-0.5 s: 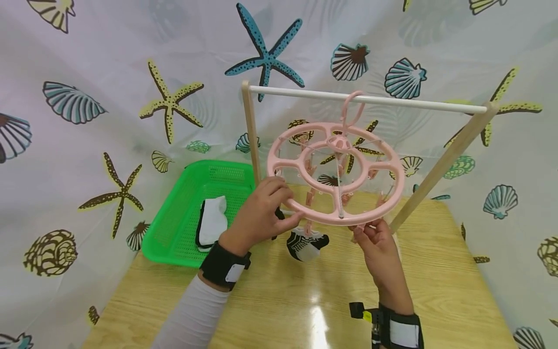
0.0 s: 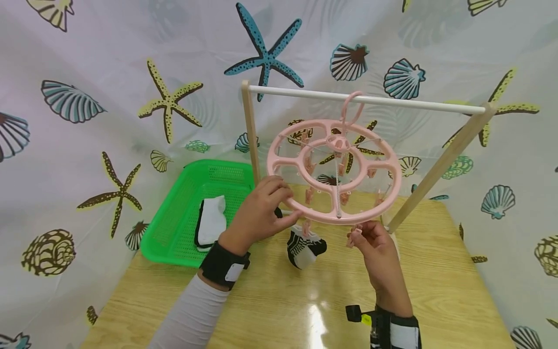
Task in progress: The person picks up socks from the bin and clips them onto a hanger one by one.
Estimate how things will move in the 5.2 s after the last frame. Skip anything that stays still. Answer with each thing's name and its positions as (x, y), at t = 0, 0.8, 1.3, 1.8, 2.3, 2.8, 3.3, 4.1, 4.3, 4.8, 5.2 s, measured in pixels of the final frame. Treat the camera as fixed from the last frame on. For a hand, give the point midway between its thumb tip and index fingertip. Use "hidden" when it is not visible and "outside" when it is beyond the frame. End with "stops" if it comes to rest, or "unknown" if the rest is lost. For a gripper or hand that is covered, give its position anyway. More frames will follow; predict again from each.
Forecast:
white sock: (211, 221) (211, 221) (217, 219) (219, 213) (234, 195) (277, 221) (323, 255) (337, 262) (340, 264) (339, 262) (333, 264)
left hand: (297, 204) (216, 194) (215, 202) (215, 196) (230, 185) (266, 218) (313, 251) (331, 246) (330, 246) (330, 247) (320, 244)

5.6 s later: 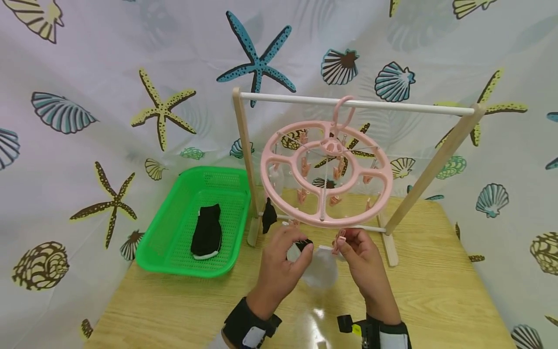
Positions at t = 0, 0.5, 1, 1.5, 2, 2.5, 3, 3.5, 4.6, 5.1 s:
pink round clip hanger: (327, 172) (329, 171) (332, 170) (333, 169) (334, 170) (336, 172) stops
white sock: (321, 269) (321, 273) (320, 271) (315, 267) (297, 240) stops
left hand: (312, 239) (329, 223) (326, 222) (321, 218) (316, 214) (311, 211) (305, 208) (302, 208) (295, 202) (287, 188)
right hand: (337, 234) (335, 236) (335, 234) (334, 232) (354, 234) (379, 224) (365, 212) (360, 218) (358, 228) (353, 228)

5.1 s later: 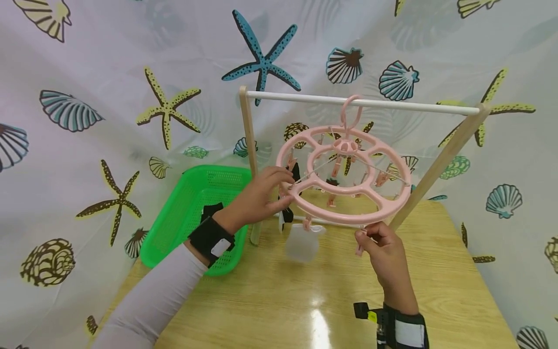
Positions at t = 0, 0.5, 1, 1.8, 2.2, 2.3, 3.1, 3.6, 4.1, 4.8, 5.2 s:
plain black sock: (211, 211) (211, 211) (212, 229) (216, 227) (220, 229) (221, 231) (234, 210) (263, 218) (295, 262) (335, 267) (339, 267)
left hand: (292, 189) (228, 193) (214, 211) (210, 212) (221, 211) (222, 212) (229, 196) (258, 211) (287, 246) (327, 253) (333, 250)
right hand: (357, 230) (354, 233) (353, 235) (353, 237) (352, 237) (352, 237) (353, 236) (354, 236) (354, 236) (348, 236) (348, 237)

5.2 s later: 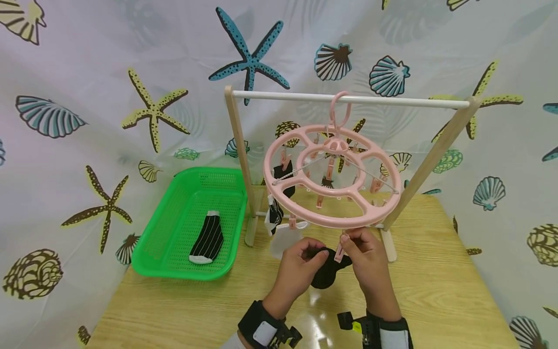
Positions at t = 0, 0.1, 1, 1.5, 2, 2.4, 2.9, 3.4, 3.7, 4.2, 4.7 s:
plain black sock: (326, 269) (326, 268) (319, 261) (314, 267) (316, 265) (315, 263) (300, 248) stops
left hand: (326, 247) (327, 247) (318, 238) (322, 218) (321, 215) (318, 215) (312, 212) (310, 213) (306, 211) (303, 210) (302, 208)
right hand: (341, 234) (341, 234) (335, 234) (331, 235) (330, 235) (329, 233) (340, 232) (384, 221) (372, 215) (360, 227) (357, 230)

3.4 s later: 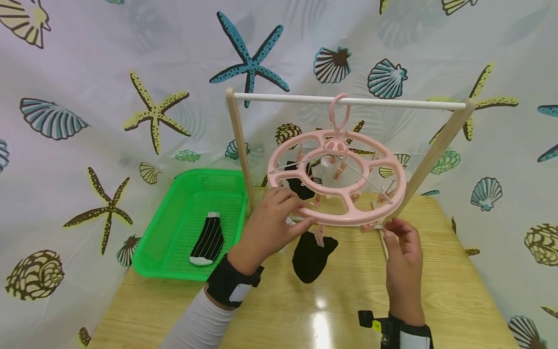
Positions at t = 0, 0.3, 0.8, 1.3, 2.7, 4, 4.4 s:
black striped sock with white cuff and toe: (208, 239) (208, 239) (208, 239) (208, 239) (208, 239) (214, 231) (223, 218)
left hand: (310, 213) (307, 211) (303, 210) (302, 209) (234, 191) (219, 209) (227, 199)
right hand: (383, 221) (371, 215) (359, 227) (357, 230) (352, 236) (348, 234) (347, 234)

